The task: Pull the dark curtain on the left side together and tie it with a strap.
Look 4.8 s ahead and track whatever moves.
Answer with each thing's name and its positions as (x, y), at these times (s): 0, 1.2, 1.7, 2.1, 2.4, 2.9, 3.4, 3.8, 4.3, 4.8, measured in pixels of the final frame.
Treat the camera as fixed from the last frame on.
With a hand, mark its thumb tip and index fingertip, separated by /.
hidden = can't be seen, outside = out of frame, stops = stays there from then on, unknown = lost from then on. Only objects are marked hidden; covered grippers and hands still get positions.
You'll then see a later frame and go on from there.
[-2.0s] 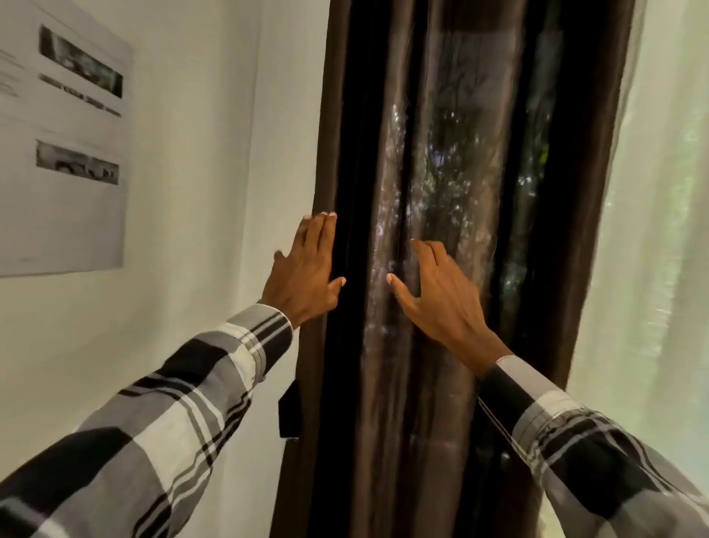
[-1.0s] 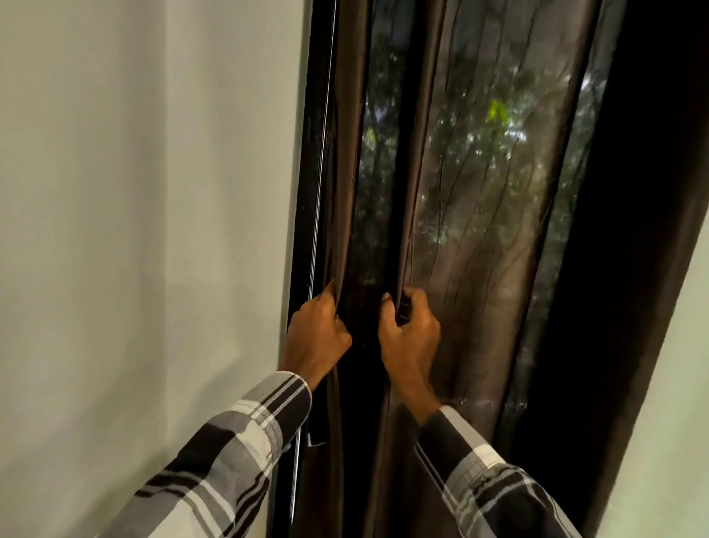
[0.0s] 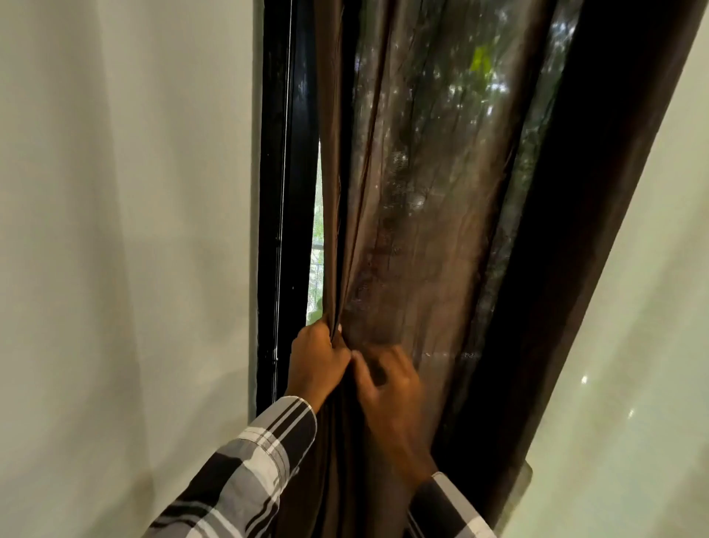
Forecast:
dark brown curtain: (460, 266) (464, 266) (475, 276) (467, 280) (437, 278) (439, 285) (425, 293) (426, 296) (408, 294) (390, 293)
dark brown tie strap: hidden hidden hidden hidden hidden (341, 353) (350, 356) (346, 354) (345, 352) (356, 361)
left hand: (342, 327)/(341, 333) (348, 356)/(355, 344) (372, 351)/(366, 357) (355, 360)/(355, 363) (351, 356)/(351, 362) (354, 387)/(364, 383) (399, 364)/(389, 377) (369, 371)/(373, 387) (362, 375)/(365, 387) (397, 370)/(393, 384)
right hand: (356, 359)/(360, 355) (364, 368)/(367, 356) (351, 401)/(355, 386) (449, 323)/(514, 319) (404, 332)/(415, 323) (385, 383)/(384, 384) (353, 412)/(353, 410) (425, 351)/(477, 335) (409, 371)/(414, 382) (364, 410)/(358, 406)

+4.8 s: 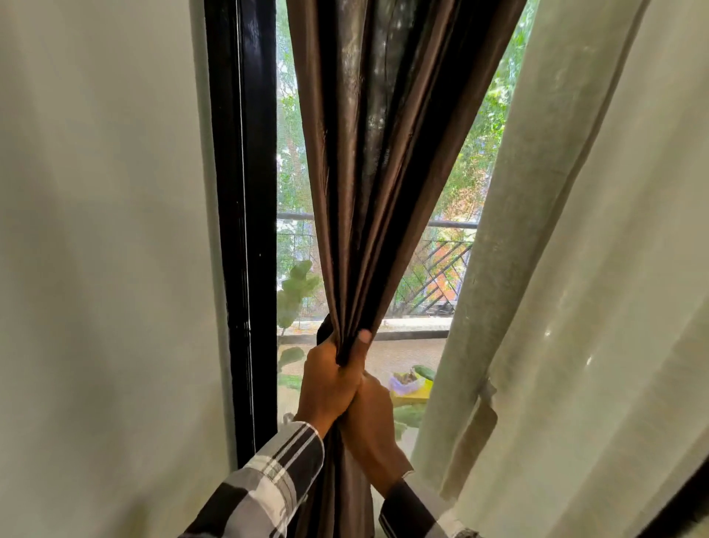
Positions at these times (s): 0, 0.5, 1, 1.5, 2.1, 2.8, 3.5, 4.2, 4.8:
dark brown curtain: (363, 261) (358, 261) (365, 262) (353, 258) (358, 255) (354, 251) (355, 251) (349, 252) (350, 256)
dark brown tie strap: (325, 329) (319, 329) (317, 325) hidden hidden hidden hidden (395, 316) (386, 341)
left hand: (370, 336)/(367, 350) (341, 337)/(345, 343) (344, 337)/(348, 342) (369, 332)/(361, 334) (353, 331)/(346, 331) (353, 333)/(344, 332) (352, 331)/(342, 336) (344, 333)/(343, 340) (353, 344)/(347, 326)
right hand: (340, 377)/(334, 373) (368, 328)/(396, 305) (364, 348)/(353, 340) (342, 349)/(344, 336) (377, 335)/(355, 307) (365, 341)/(351, 332) (364, 337)/(358, 333) (383, 318)/(389, 328) (371, 340)/(374, 340)

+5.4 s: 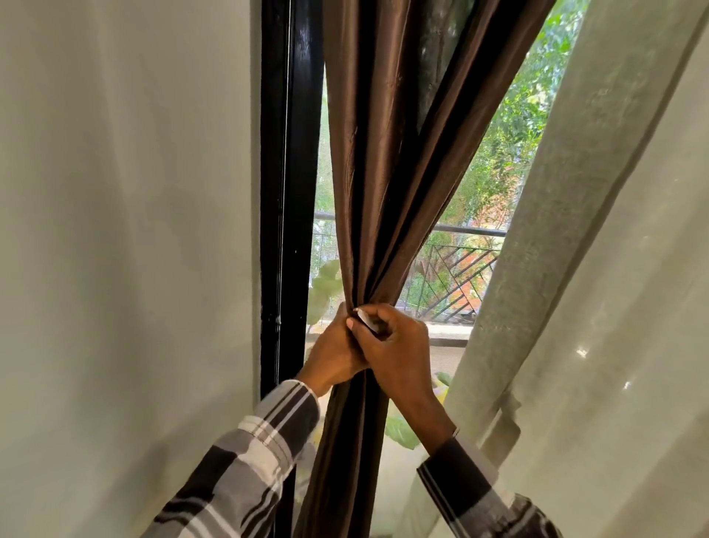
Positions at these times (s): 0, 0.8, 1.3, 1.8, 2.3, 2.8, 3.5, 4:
dark brown curtain: (379, 250) (379, 249) (373, 249) (376, 255) (381, 256) (387, 257) (403, 256) (407, 257)
dark brown tie strap: (368, 321) (337, 325) (354, 327) (362, 329) (363, 331) (368, 334) (384, 343) (383, 351)
left hand: (379, 344)/(368, 314) (320, 324)/(330, 330) (358, 343)/(363, 332) (368, 318)/(364, 337) (347, 320)/(355, 317) (351, 332)/(356, 323) (351, 338)/(353, 341) (376, 342)/(381, 334)
right hand: (351, 319)/(356, 306) (364, 322)/(366, 319) (359, 334)/(359, 324) (353, 351)/(360, 322) (361, 361)/(355, 340) (370, 362)/(373, 359) (412, 338)/(411, 339) (367, 347)/(354, 332)

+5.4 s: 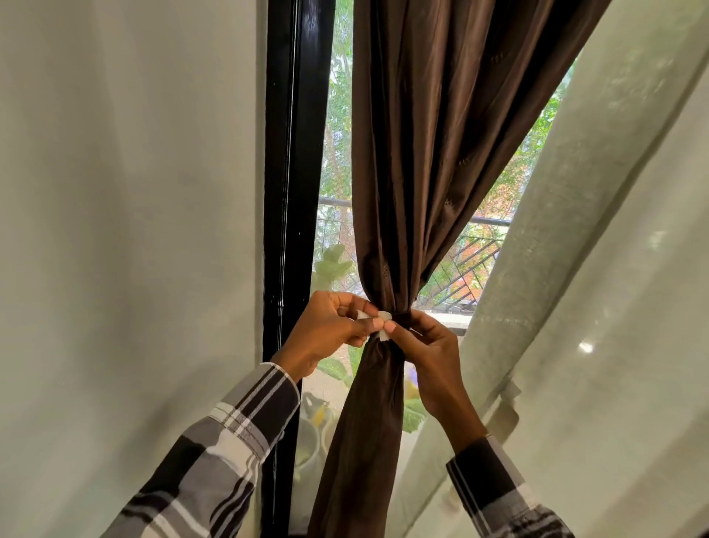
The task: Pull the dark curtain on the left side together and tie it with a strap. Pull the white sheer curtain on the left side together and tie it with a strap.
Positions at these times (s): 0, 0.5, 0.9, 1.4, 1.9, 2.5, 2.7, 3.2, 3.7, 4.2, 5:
dark brown tie strap: (389, 323) (383, 321) (387, 320) (387, 317) (386, 305) (382, 306) stops
white sheer curtain: (593, 277) (593, 277) (593, 277) (593, 277) (593, 277) (593, 277) (593, 277) (593, 277) (703, 287) outside outside
left hand: (380, 323)/(377, 315) (376, 320)/(366, 308) (377, 318)/(368, 310) (368, 317)/(368, 308) (372, 303)/(375, 289) (442, 279)/(451, 271) (548, 269)/(551, 259) (621, 288)/(578, 256) (524, 313)/(524, 311) (552, 349)/(542, 328) (599, 375)/(577, 374)
right hand: (390, 327)/(389, 308) (378, 320)/(380, 307) (380, 320)/(385, 309) (383, 319)/(383, 309) (373, 306)/(379, 299) (505, 321)/(518, 304) (606, 316)/(620, 296) (667, 338)/(670, 323) (555, 321)/(568, 308) (555, 351)/(579, 379) (578, 403)/(567, 403)

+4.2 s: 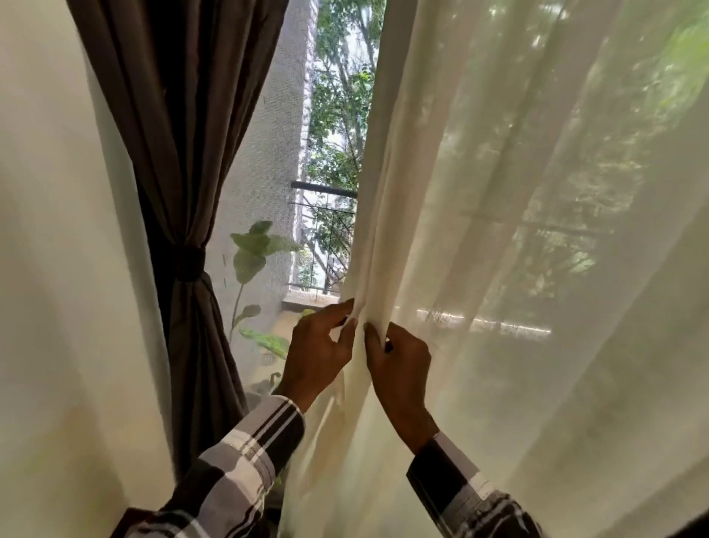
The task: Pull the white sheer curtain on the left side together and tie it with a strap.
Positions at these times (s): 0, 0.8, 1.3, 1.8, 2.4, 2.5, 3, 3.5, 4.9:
white sheer curtain: (465, 266) (494, 296) (490, 295) (477, 299) (482, 307) (484, 307) (476, 292) (470, 284) (488, 304)
left hand: (357, 321)/(356, 300) (400, 353)/(391, 353) (384, 372)/(380, 366) (397, 364)/(393, 359) (401, 373)/(399, 366) (399, 375)/(396, 368) (381, 371)/(385, 362) (374, 363)/(373, 359) (406, 374)/(400, 382)
right hand: (371, 326)/(382, 356) (382, 383)/(380, 382) (427, 340)/(450, 337) (407, 368)/(404, 391) (461, 393)/(469, 391) (517, 384)/(544, 380) (459, 333)/(532, 327) (442, 365)/(445, 364) (464, 368)/(486, 355)

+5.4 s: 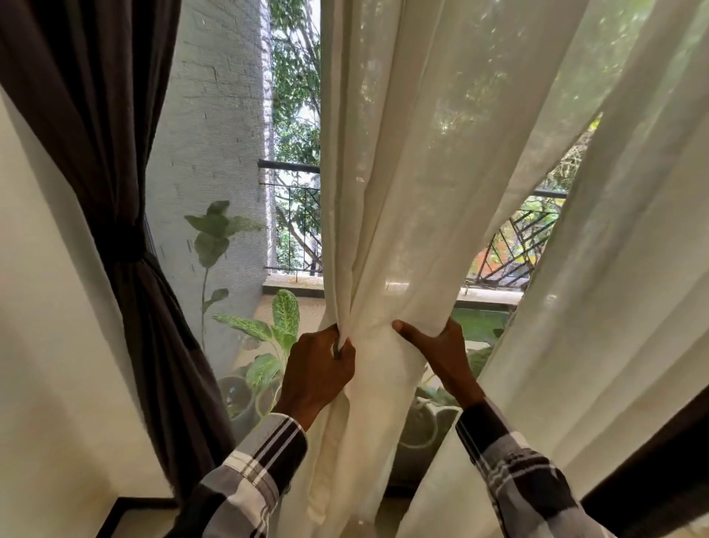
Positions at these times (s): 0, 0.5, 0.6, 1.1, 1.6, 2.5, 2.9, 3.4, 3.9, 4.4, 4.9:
white sheer curtain: (399, 255) (419, 259) (415, 258) (415, 258) (419, 259) (413, 258) (417, 259) (409, 260) (400, 262) (383, 260) (377, 258)
left hand: (351, 337)/(345, 348) (354, 339)/(352, 343) (352, 338)/(352, 342) (351, 335)/(352, 332) (358, 338)/(359, 328) (361, 339)/(363, 333) (389, 337)/(375, 335) (362, 339)/(358, 351) (357, 335)/(354, 349) (373, 335)/(367, 348) (366, 321)/(351, 333)
right hand: (397, 326)/(410, 315) (392, 336)/(393, 346) (396, 337)/(395, 341) (414, 345)/(437, 340) (400, 350)/(391, 302) (367, 352)/(400, 308) (360, 360)/(403, 315) (401, 335)/(453, 307) (394, 356)/(396, 363) (364, 345)/(364, 328) (369, 371)/(369, 349)

